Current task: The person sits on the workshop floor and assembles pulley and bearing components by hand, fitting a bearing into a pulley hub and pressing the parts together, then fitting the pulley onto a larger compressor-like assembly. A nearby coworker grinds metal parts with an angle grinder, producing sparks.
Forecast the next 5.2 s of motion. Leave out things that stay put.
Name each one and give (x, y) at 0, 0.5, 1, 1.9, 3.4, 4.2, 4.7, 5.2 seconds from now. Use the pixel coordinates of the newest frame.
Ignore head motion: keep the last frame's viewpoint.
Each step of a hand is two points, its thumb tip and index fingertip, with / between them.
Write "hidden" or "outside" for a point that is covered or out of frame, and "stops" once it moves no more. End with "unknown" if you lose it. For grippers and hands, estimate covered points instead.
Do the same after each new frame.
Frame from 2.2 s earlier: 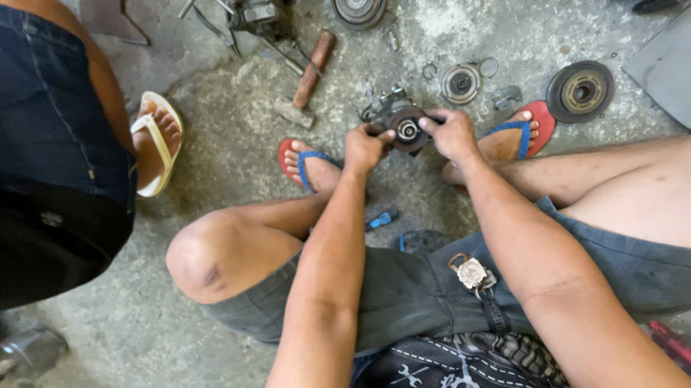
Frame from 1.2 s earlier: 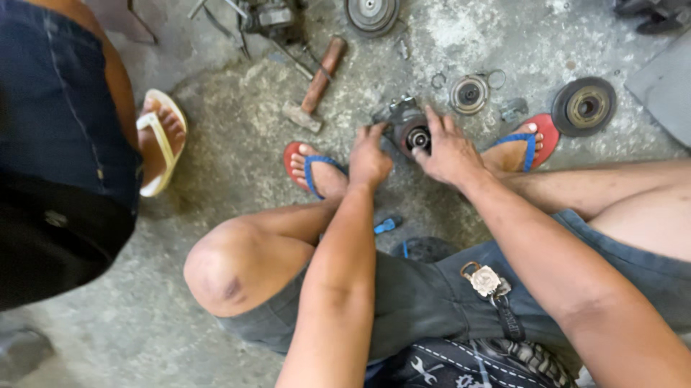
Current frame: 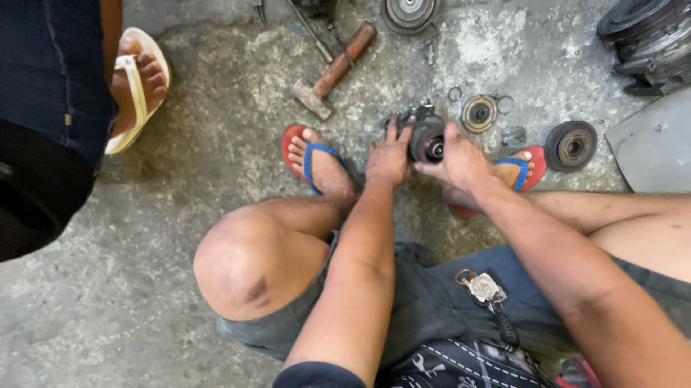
small metal compressor body: (412, 129) (412, 129) (414, 128) (413, 128) (436, 102) (433, 103) (434, 102) (425, 108)
dark clutch coil ring with wire: (431, 145) (430, 146) (432, 146) (430, 149) (504, 98) (473, 90) (469, 85) (449, 94)
left hand: (413, 169)/(411, 120) (410, 171)/(410, 118) (410, 168)/(409, 123) (416, 174)/(408, 116) (431, 134)/(428, 81) (427, 133)/(422, 82) (432, 133)/(429, 81) (432, 138)/(430, 84)
right hand: (418, 170)/(449, 128) (422, 173)/(444, 128) (416, 167)/(451, 137) (430, 180)/(431, 126) (521, 84)/(490, 88) (466, 91)/(454, 82) (464, 98)/(464, 75) (437, 124)/(454, 84)

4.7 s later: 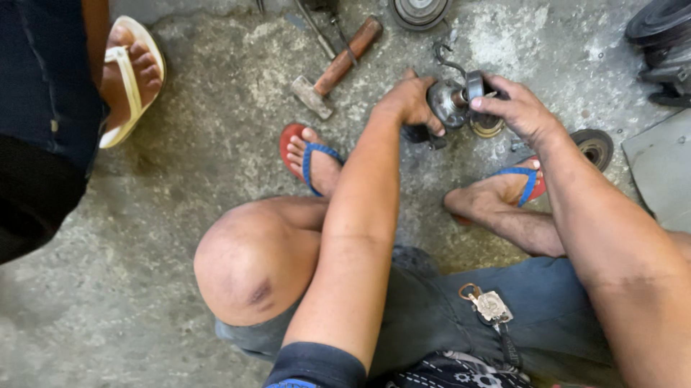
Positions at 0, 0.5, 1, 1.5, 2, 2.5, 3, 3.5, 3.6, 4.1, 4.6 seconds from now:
small metal compressor body: (441, 106) (432, 112) (425, 119) (423, 124) (414, 123) (413, 119) (412, 129) stops
dark clutch coil ring with wire: (478, 94) (456, 101) (448, 110) (446, 118) (439, 143) stops
thin metal snap ring: (517, 110) (517, 110) (517, 110) (517, 110) (517, 110) (517, 107) (551, 40) (520, 93) (517, 115) (522, 108) hidden
left hand: (438, 137)/(438, 80) (437, 142)/(439, 84) (430, 149)/(435, 88) (424, 153)/(432, 92) (407, 171)/(414, 112) (402, 170)/(412, 109) (459, 79)/(435, 54) (531, 82)/(503, 77) (524, 92)/(492, 91) (557, 95)/(515, 105) (600, 56)/(527, 35)
right hand: (473, 104)/(475, 76) (443, 128)/(464, 85) (432, 128)/(465, 96) (422, 135)/(458, 101) (511, 105)/(524, 101) (510, 96)/(522, 95) (553, 27)/(555, 16) (497, 114)/(488, 104) (487, 130)/(481, 126) (484, 130)/(484, 125) (522, 48)/(519, 47)

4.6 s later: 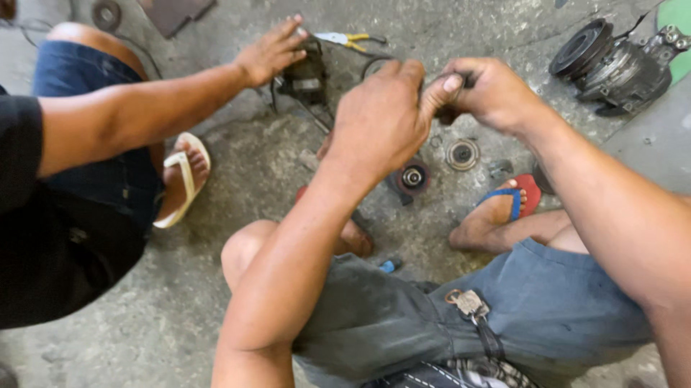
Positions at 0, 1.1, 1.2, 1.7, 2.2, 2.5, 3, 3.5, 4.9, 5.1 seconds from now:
black pulley with bearing: (543, 179) (543, 179) (543, 179) (543, 179) (543, 179) (558, 174) (559, 174) (556, 134) (415, 179) (414, 178)
left hand: (449, 86)/(412, 85) (335, 111)/(299, 71) (335, 110)/(298, 70) (335, 113)/(296, 73) (381, 125)/(352, 85) (395, 139)/(368, 101) (403, 147)/(380, 102) (415, 143)/(389, 102) (408, 170)/(387, 181) (405, 169)/(385, 169)
right hand: (439, 96)/(440, 96) (384, 80)/(395, 66) (360, 77)/(370, 65) (454, 75)/(465, 75) (597, 105)/(623, 99) (542, 158)/(573, 158) (539, 169)/(591, 194) (546, 125)/(586, 113) (420, 171)/(432, 154) (419, 171)/(432, 153)

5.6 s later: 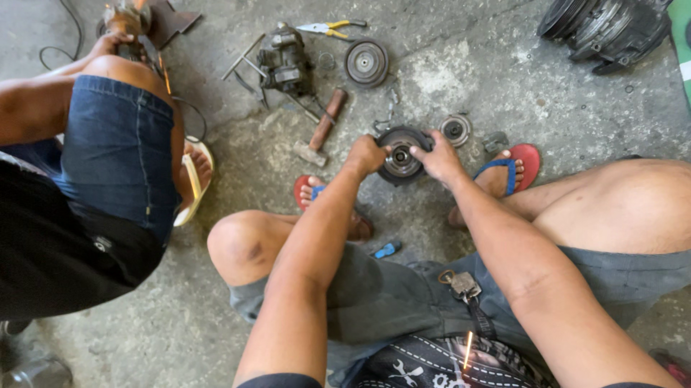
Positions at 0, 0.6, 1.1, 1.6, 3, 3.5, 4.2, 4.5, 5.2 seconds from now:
black pulley with bearing: (402, 155) (400, 156) (401, 156) (402, 159) (403, 169) (401, 171) (400, 166) (400, 168) (403, 156)
left hand: (394, 146)/(377, 145) (393, 147)/(376, 145) (393, 149)/(377, 145) (380, 114)/(366, 136) (375, 143)/(370, 159) (372, 142)/(371, 159) (372, 140)/(373, 155) (374, 140)/(373, 158) (366, 133)/(352, 146)
right hand: (410, 148)/(424, 129) (410, 149)/(422, 130) (410, 151)/(422, 131) (437, 125)/(430, 135) (426, 130)/(427, 158) (422, 131)/(421, 150) (418, 132)/(426, 142) (421, 131)/(430, 141) (424, 115)/(429, 118)

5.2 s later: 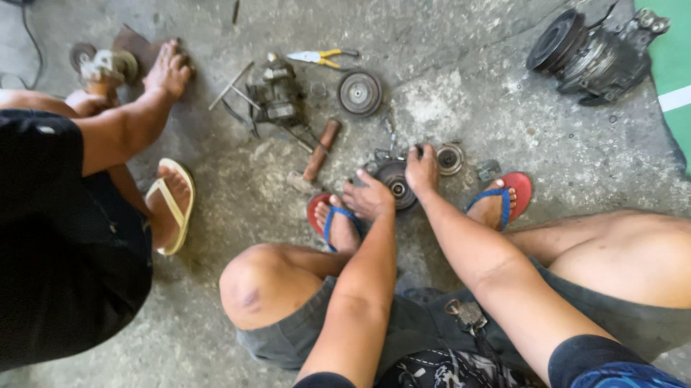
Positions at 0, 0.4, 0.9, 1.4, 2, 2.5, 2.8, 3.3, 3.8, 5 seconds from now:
round metal clutch hub plate: (448, 158) (448, 158) (444, 161) (426, 131) (414, 184) (408, 178) (407, 176) (401, 179) (399, 180) (399, 184)
left hand: (360, 164)/(345, 176) (340, 47)/(296, 31) (388, 172)/(366, 138) (401, 145)/(413, 109) (412, 127)/(390, 89) (366, 119)/(338, 86) (354, 109)/(323, 73) (347, 116)/(316, 84) (349, 116)/(319, 86) (359, 152)/(335, 120)
right hand: (417, 144)/(422, 145) (460, 180)/(466, 184) (440, 153)/(448, 143) (419, 124)/(414, 115) (416, 174)/(417, 161) (415, 164)/(413, 154) (419, 159)/(415, 150) (407, 186)/(413, 150) (404, 205)/(414, 150) (461, 136)/(464, 123)

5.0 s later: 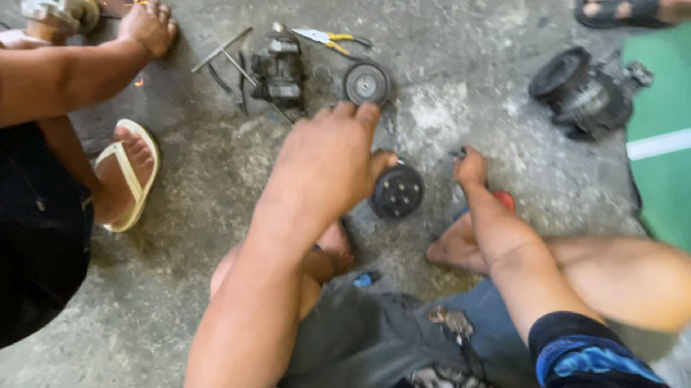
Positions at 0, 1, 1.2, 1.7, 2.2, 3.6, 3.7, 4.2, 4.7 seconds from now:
round metal clutch hub plate: (399, 193) (399, 193) (399, 193) (399, 196) (401, 197) (406, 206) (407, 206) (416, 200) hidden
left hand: (391, 161)/(370, 121) (387, 156)/(367, 120) (381, 163)/(361, 127) (386, 164)/(367, 119) (400, 164)/(382, 124) (404, 163)/(382, 124) (404, 163)/(383, 123) (369, 158)/(347, 119) (422, 218)/(410, 177)
right hand: (453, 150)/(458, 139) (409, 189)/(412, 179) (405, 191)/(408, 183) (400, 194)/(402, 190) (388, 191)/(399, 189) (395, 203)/(396, 189) (394, 200)/(397, 189) (436, 157)/(442, 154) (402, 105)/(408, 100)

